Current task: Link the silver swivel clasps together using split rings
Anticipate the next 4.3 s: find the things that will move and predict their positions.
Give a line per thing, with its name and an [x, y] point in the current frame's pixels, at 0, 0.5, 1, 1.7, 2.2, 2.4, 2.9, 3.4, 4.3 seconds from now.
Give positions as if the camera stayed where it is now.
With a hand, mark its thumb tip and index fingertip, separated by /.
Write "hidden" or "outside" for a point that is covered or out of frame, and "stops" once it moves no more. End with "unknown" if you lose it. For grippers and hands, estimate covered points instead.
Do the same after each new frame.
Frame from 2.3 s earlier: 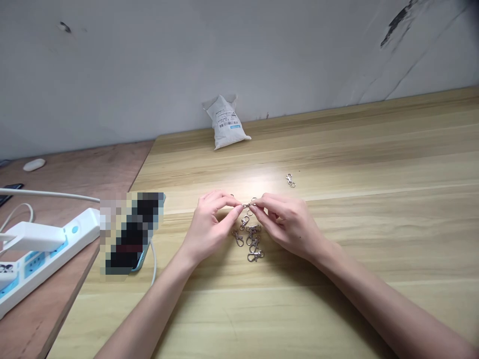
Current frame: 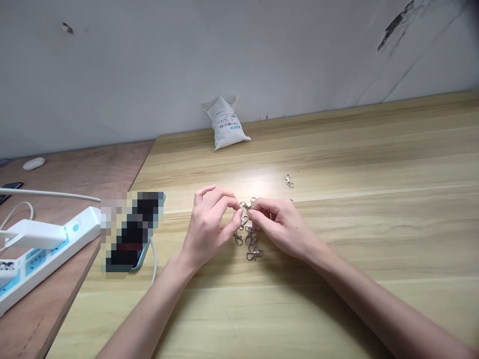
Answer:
left hand: [237, 211]/[240, 213] [239, 212]/[243, 211] [242, 214]/[244, 214] [240, 208]/[241, 212] [244, 207]/[244, 211] [244, 207]/[243, 211] [250, 213]/[244, 217] stops
right hand: [251, 212]/[257, 228] [247, 213]/[248, 220] [250, 216]/[249, 218] [259, 208]/[258, 211] [251, 210]/[248, 214] [248, 212]/[247, 219] [247, 213]/[252, 220] [249, 212]/[251, 219] [246, 213]/[246, 215]

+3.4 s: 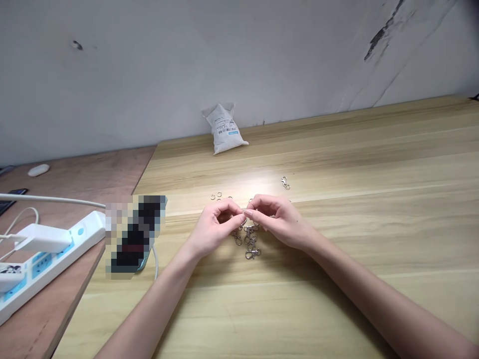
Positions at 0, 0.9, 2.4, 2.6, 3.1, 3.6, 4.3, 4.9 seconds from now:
small silver split ring: [244, 212] [243, 211] [243, 209] [245, 211] [245, 211] [245, 211] [243, 211] [233, 221]
left hand: [246, 216]/[244, 220] [244, 213]/[242, 218] [240, 214]/[244, 214] [240, 214]/[245, 215] [241, 215]/[244, 216] [242, 216]/[242, 218] [234, 213]/[236, 218] [227, 205]/[230, 202]
right hand: [246, 212]/[249, 220] [244, 213]/[244, 216] [241, 211]/[245, 216] [242, 211]/[248, 217] [242, 211]/[249, 217] [244, 216]/[249, 217] [251, 205]/[253, 208] [282, 206]/[281, 208]

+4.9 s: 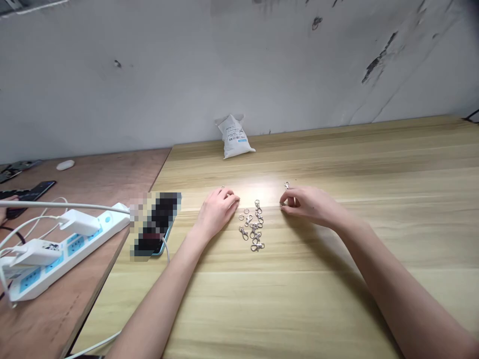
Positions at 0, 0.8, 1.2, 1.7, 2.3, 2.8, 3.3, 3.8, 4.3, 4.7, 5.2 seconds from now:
silver swivel clasp: [260, 223] [260, 223] [260, 223] [260, 223] [263, 220] [269, 217] [264, 217] [258, 210] stops
small silver split ring: [282, 206] [260, 202] hidden hidden hidden hidden hidden hidden hidden hidden hidden
left hand: [236, 203]/[239, 202] [236, 204]/[238, 205] [235, 204]/[236, 201] [236, 204]/[237, 205] [239, 205]/[237, 208] [239, 206]/[238, 204] [248, 211]/[250, 210] [257, 217]/[259, 218] [254, 211]/[256, 214] stops
right hand: [285, 207]/[284, 209] [269, 206]/[260, 205] [270, 198]/[263, 191] [279, 194]/[275, 193] [273, 219]/[269, 219] [276, 223]/[279, 223] [270, 223]/[270, 223] [258, 217]/[260, 216] [257, 211]/[258, 209] [257, 212]/[254, 211] [260, 209]/[256, 214]

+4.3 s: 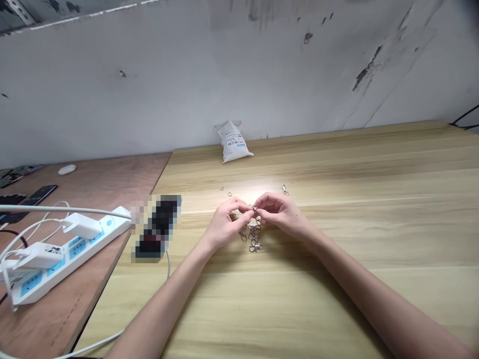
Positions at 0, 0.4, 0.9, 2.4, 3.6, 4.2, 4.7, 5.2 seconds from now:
left hand: [253, 213]/[255, 215] [253, 210]/[253, 216] [255, 214]/[252, 216] [253, 215]/[251, 218] [248, 218]/[247, 222] [249, 221]/[248, 222] [251, 222]/[252, 224] [246, 214]/[245, 218]

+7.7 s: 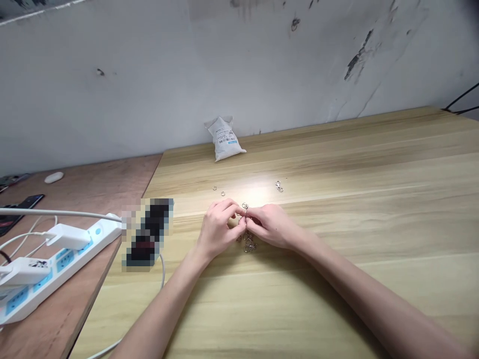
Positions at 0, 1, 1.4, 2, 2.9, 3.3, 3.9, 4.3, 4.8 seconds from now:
silver swivel clasp: [246, 216] hidden hidden [247, 213] [246, 211] [245, 209] [251, 205] [249, 209] [244, 206]
right hand: [248, 220]/[249, 228] [246, 216]/[251, 223] [245, 217]/[251, 229] [248, 216]/[249, 223] [246, 213]/[252, 227] [246, 210]/[254, 224] [251, 202]/[264, 214] [248, 206]/[258, 216] [244, 206]/[247, 215]

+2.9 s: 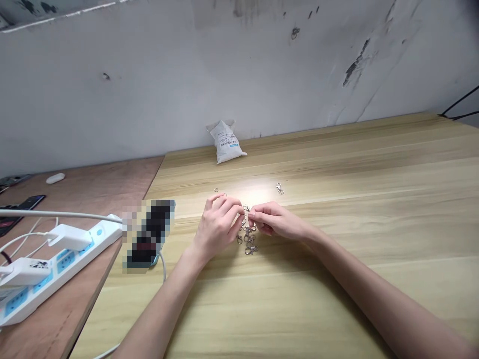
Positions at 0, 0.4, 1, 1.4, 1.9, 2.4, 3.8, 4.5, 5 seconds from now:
right hand: [248, 215]/[254, 229] [248, 212]/[256, 227] [253, 204]/[266, 217] [250, 208]/[260, 219] [246, 208]/[248, 218] [245, 209]/[247, 220] [243, 208]/[246, 226] [242, 211]/[246, 229] [242, 212]/[249, 230]

